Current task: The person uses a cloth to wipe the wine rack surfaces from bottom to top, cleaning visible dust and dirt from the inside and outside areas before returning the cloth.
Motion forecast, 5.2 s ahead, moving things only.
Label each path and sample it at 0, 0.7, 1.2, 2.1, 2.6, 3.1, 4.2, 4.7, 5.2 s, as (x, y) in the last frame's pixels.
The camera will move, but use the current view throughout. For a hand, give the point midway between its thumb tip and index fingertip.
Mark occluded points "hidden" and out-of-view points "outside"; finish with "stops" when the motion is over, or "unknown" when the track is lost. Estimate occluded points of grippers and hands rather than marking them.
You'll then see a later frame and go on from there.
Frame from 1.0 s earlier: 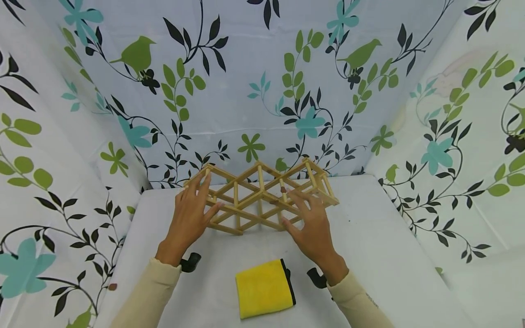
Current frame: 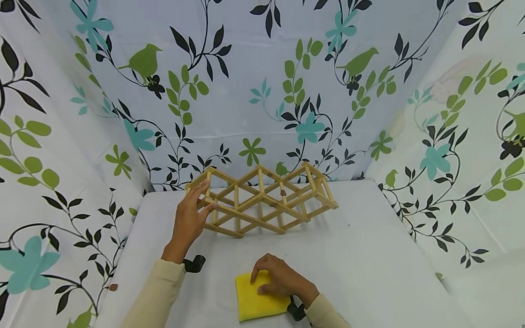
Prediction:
yellow cloth with black trim: (262, 295) (265, 307) (266, 307) (332, 215) (326, 211) (325, 216) (277, 211) (285, 216) (294, 221)
right hand: (250, 286) (262, 303) (258, 302) (327, 207) (323, 205) (319, 212) (273, 209) (276, 214) (285, 215)

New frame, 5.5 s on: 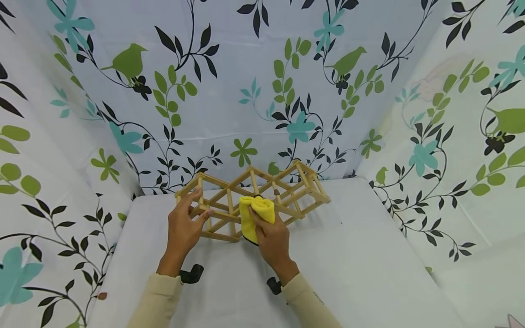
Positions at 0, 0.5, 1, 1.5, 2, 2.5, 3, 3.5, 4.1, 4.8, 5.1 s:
yellow cloth with black trim: (256, 217) (247, 229) (246, 232) (228, 226) (223, 225) (200, 233) (198, 237) (207, 246) (215, 247) (234, 239) (233, 240)
right hand: (250, 215) (242, 220) (234, 226) (220, 226) (218, 227) (194, 231) (190, 236) (200, 246) (206, 244) (225, 239) (228, 237)

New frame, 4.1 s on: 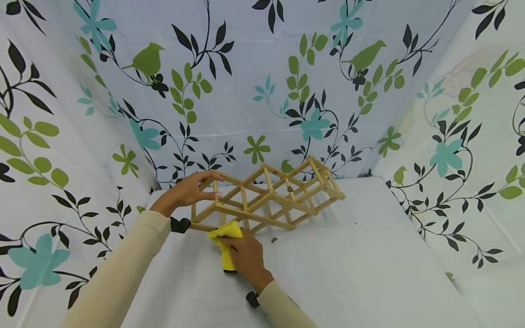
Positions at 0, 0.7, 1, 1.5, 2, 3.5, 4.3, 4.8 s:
yellow cloth with black trim: (227, 242) (246, 235) (244, 237) (262, 236) (291, 230) (299, 231) (320, 229) (329, 234)
right hand: (219, 239) (237, 235) (240, 233) (258, 230) (282, 224) (294, 223) (315, 218) (327, 220)

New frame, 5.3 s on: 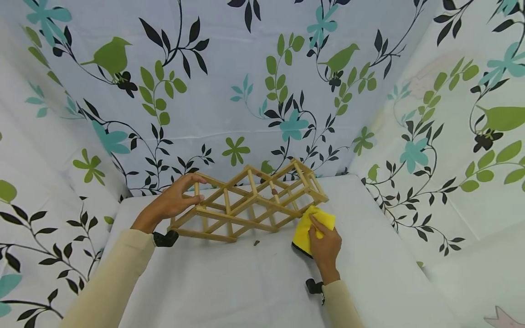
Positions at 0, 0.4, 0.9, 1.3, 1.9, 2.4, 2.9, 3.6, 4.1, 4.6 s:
yellow cloth with black trim: (313, 229) (312, 209) (289, 221) (282, 234) (271, 236) (248, 236) (219, 246) (193, 244) (212, 253) (253, 246)
right hand: (311, 217) (307, 202) (286, 209) (274, 222) (263, 227) (240, 236) (213, 241) (188, 245) (212, 247) (243, 240)

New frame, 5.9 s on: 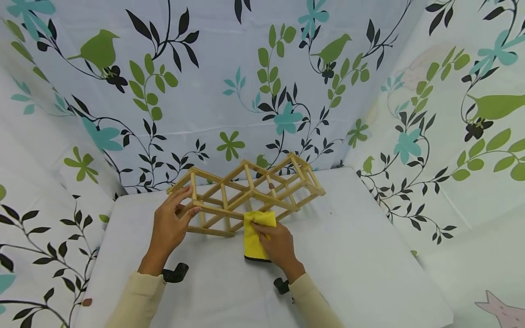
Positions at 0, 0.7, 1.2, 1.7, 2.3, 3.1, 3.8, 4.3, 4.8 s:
yellow cloth with black trim: (259, 235) (283, 229) (291, 227) (279, 235) (278, 227) (267, 157) (255, 156) (252, 163) hidden
left hand: (194, 198) (193, 197) (194, 197) (194, 197) (192, 199) (183, 203) stops
right hand: (255, 228) (277, 222) (283, 223) (270, 225) (268, 220) (256, 154) (245, 158) (247, 162) unknown

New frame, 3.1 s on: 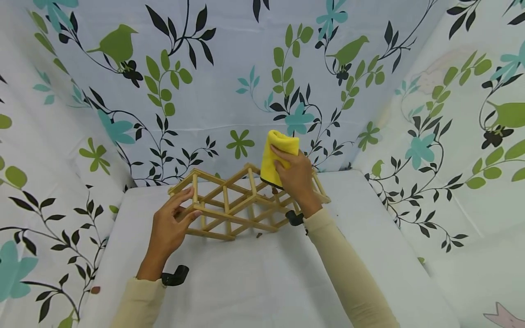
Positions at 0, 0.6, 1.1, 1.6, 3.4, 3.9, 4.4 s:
yellow cloth with black trim: (278, 158) (266, 156) (263, 163) hidden (294, 195) (281, 166) hidden
right hand: (267, 155) (256, 157) (257, 161) unknown

